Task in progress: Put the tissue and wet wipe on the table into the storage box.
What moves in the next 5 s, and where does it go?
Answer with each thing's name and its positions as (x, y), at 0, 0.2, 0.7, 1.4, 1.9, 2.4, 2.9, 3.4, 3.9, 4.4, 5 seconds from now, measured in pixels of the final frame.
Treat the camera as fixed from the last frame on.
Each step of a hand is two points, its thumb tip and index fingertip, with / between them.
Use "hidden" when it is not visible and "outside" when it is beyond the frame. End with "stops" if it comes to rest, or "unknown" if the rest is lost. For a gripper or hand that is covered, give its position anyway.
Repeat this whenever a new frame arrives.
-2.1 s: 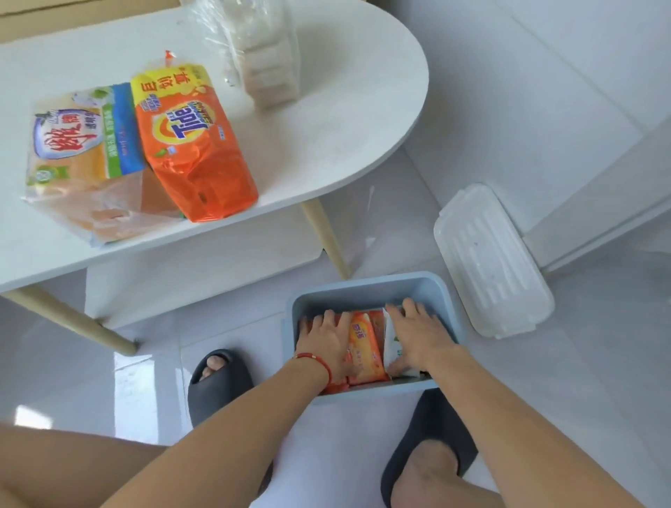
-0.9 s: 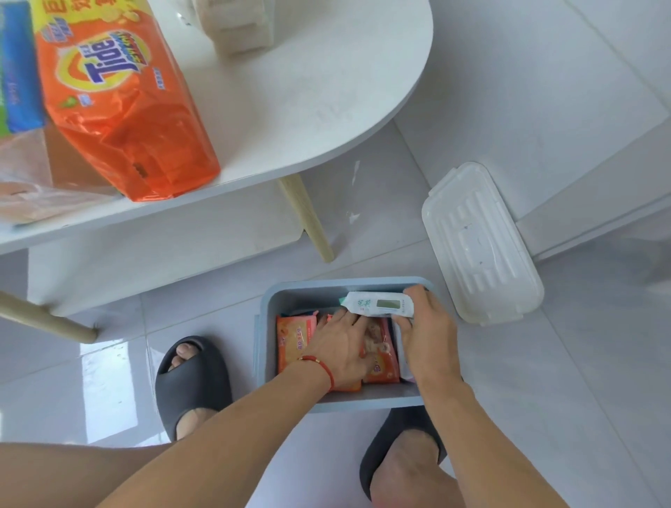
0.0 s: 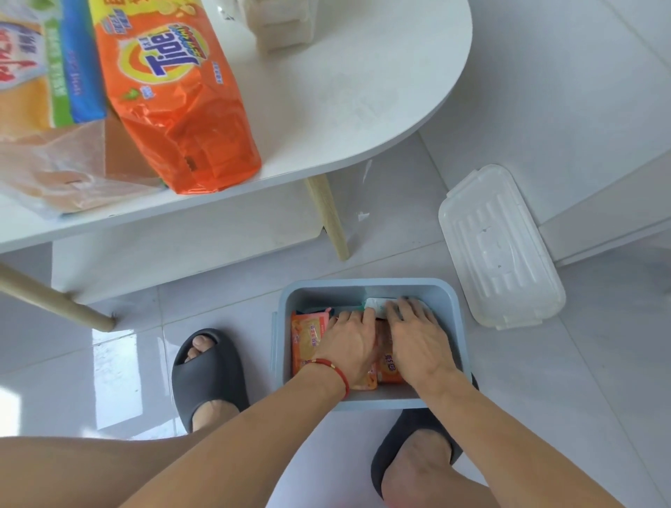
small orange packet: (359, 356) (360, 355) (360, 306) (312, 316) (322, 314) (323, 323) stops
small pink-orange packet: (309, 339) (309, 339) (321, 358) (318, 368) (318, 368) (322, 368) (388, 350) (378, 346) (324, 338) (309, 333) (306, 361)
left hand: (376, 336)/(369, 316) (383, 344)/(376, 312) (320, 324)/(322, 302) (329, 366)/(322, 325) (329, 352)/(321, 322) (331, 362)/(319, 324) (318, 355)/(327, 337) (329, 381)/(344, 350) (294, 348)/(306, 342) (257, 375)/(269, 357) (57, 248)/(69, 234)
right hand: (395, 328)/(390, 295) (384, 335)/(374, 301) (371, 326)/(373, 299) (358, 346)/(339, 308) (335, 333)/(327, 301) (360, 349)/(349, 339) (391, 344)/(389, 339) (371, 360)/(400, 310) (341, 355)/(328, 303) (315, 356)/(334, 314) (225, 275)/(244, 297)

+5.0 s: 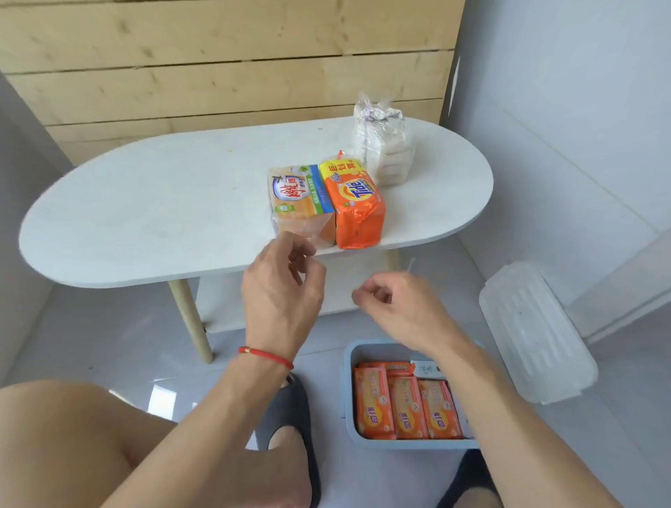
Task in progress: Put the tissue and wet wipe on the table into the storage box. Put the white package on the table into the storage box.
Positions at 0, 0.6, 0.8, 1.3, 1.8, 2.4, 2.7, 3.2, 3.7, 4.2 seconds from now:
orange Tide soap pack: (353, 202) (399, 235) (471, 327) (460, 381) (452, 390) (457, 391) (463, 391) (471, 383) (475, 405) (475, 405)
clear soap pack with blue and green stripe: (301, 203) (307, 209) (383, 289) (415, 373) (419, 384) (426, 395) (429, 399) (428, 397) (437, 397) (437, 397)
white package tied in clear plastic: (383, 144) (383, 144) (383, 144) (383, 144) (383, 144) (383, 144) (383, 144) (383, 144) (383, 144) (385, 163)
left hand: (308, 259)/(312, 254) (335, 240)/(317, 202) (408, 329)/(396, 278) (444, 398)/(422, 361) (439, 407)/(406, 357) (441, 413)/(412, 367) (438, 412)/(418, 359) (420, 434)/(419, 379) (356, 218)/(373, 213) (349, 214)/(351, 203)
right hand: (357, 292)/(364, 307) (393, 244)/(415, 222) (476, 331)/(472, 316) (444, 394)/(472, 373) (440, 404)/(464, 378) (441, 412)/(473, 382) (456, 401)/(471, 384) (436, 406)/(456, 371) (383, 160)/(416, 126) (388, 188)/(412, 156)

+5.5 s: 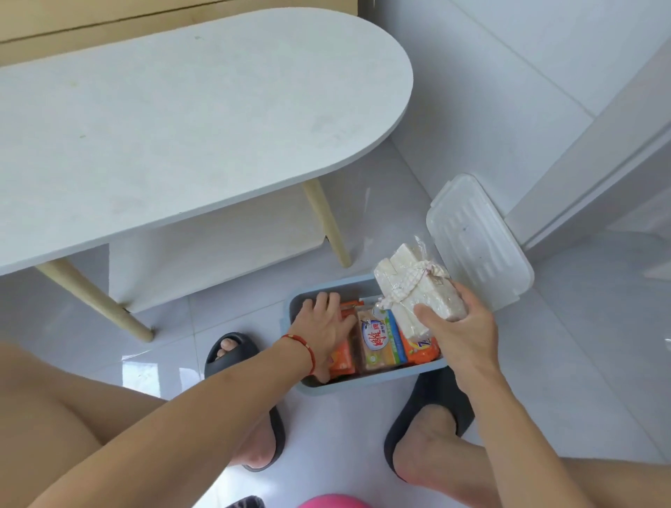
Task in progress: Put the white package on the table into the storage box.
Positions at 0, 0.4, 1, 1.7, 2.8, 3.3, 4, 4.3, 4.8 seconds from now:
white package tied in clear plastic: (418, 290) (450, 275) (422, 290) (347, 313) (325, 331) (325, 331) (325, 331) (330, 328) (325, 331)
small pink-orange packet: (338, 351) (324, 331) (338, 334) (277, 331) (398, 284) (400, 287) (376, 289) stops
left hand: (325, 373)/(347, 316) (313, 299)/(321, 303) (352, 368)/(348, 310) (287, 325)/(290, 306) (378, 310)/(386, 280) (374, 305)/(386, 277) (372, 323)/(377, 304) (347, 334)/(331, 302) (345, 334)/(339, 295)
right hand: (415, 305)/(441, 281) (444, 290)/(476, 268) (421, 312)/(443, 288) (335, 334)/(361, 307) (391, 275)/(384, 285) (409, 289)/(415, 284) (391, 314)/(385, 290) (388, 317)/(390, 288) (377, 322)/(375, 301)

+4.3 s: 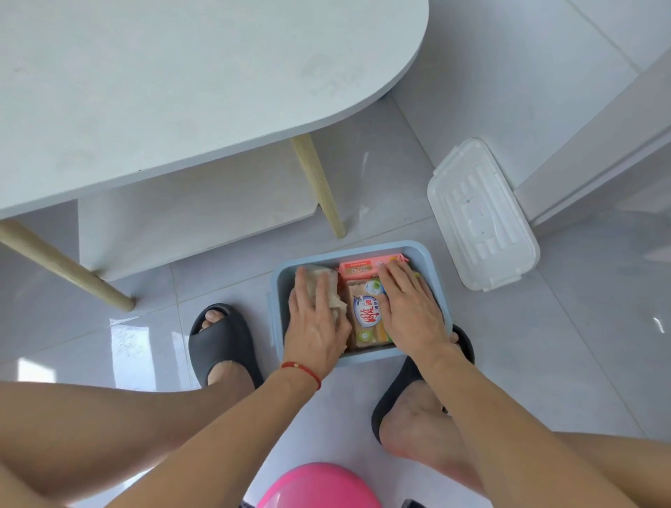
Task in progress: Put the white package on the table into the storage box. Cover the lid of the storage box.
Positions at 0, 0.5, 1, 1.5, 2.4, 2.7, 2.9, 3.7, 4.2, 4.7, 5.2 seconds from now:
white package tied in clear plastic: (320, 304) (314, 307) (323, 311) (320, 307) (324, 316) (323, 325) (323, 325) (323, 325) hidden hidden hidden
white storage box lid: (483, 215) (483, 215) (483, 215) (483, 215) (483, 215) (475, 216) (468, 223) (370, 294) (354, 305) stops
left hand: (338, 311)/(322, 276) (336, 311)/(330, 270) (310, 310)/(300, 288) (323, 332)/(310, 288) (313, 308)/(327, 288) (322, 282)/(342, 271) (279, 276)/(298, 271) (283, 298)/(269, 278) (286, 321)/(274, 292) (389, 345)/(397, 295) (389, 344)/(396, 292)
right hand: (381, 293)/(385, 263) (369, 299)/(369, 276) (328, 307)/(333, 285) (336, 321)/(337, 276) (443, 249)/(448, 229) (505, 258)/(527, 231) (500, 252)/(498, 260) (475, 347)/(441, 318) (423, 292)/(427, 271) (424, 292)/(430, 289) (433, 289)/(431, 293)

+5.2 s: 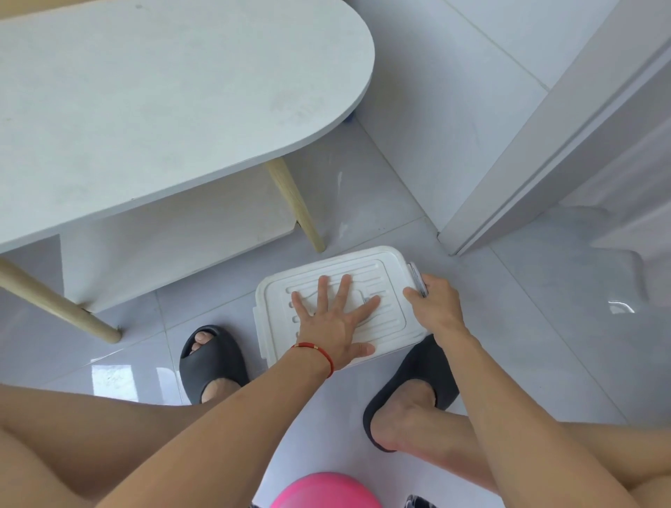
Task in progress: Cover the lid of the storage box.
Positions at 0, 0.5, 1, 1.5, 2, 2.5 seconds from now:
white storage box lid: (340, 308) (344, 310) (342, 309) (341, 307) (335, 295) (330, 275)
blue storage box: (346, 318) (346, 318) (346, 318) (347, 344) (340, 329) (337, 308)
left hand: (374, 342)/(375, 293) (302, 318)/(294, 290) (283, 321)/(268, 328) (271, 321)/(260, 327) (266, 314)/(262, 322) (266, 296)/(266, 309)
right hand: (410, 289)/(408, 292) (348, 307)/(361, 266) (325, 322)/(331, 274) (330, 316)/(339, 270) (361, 288)/(409, 247) (356, 264)/(401, 224)

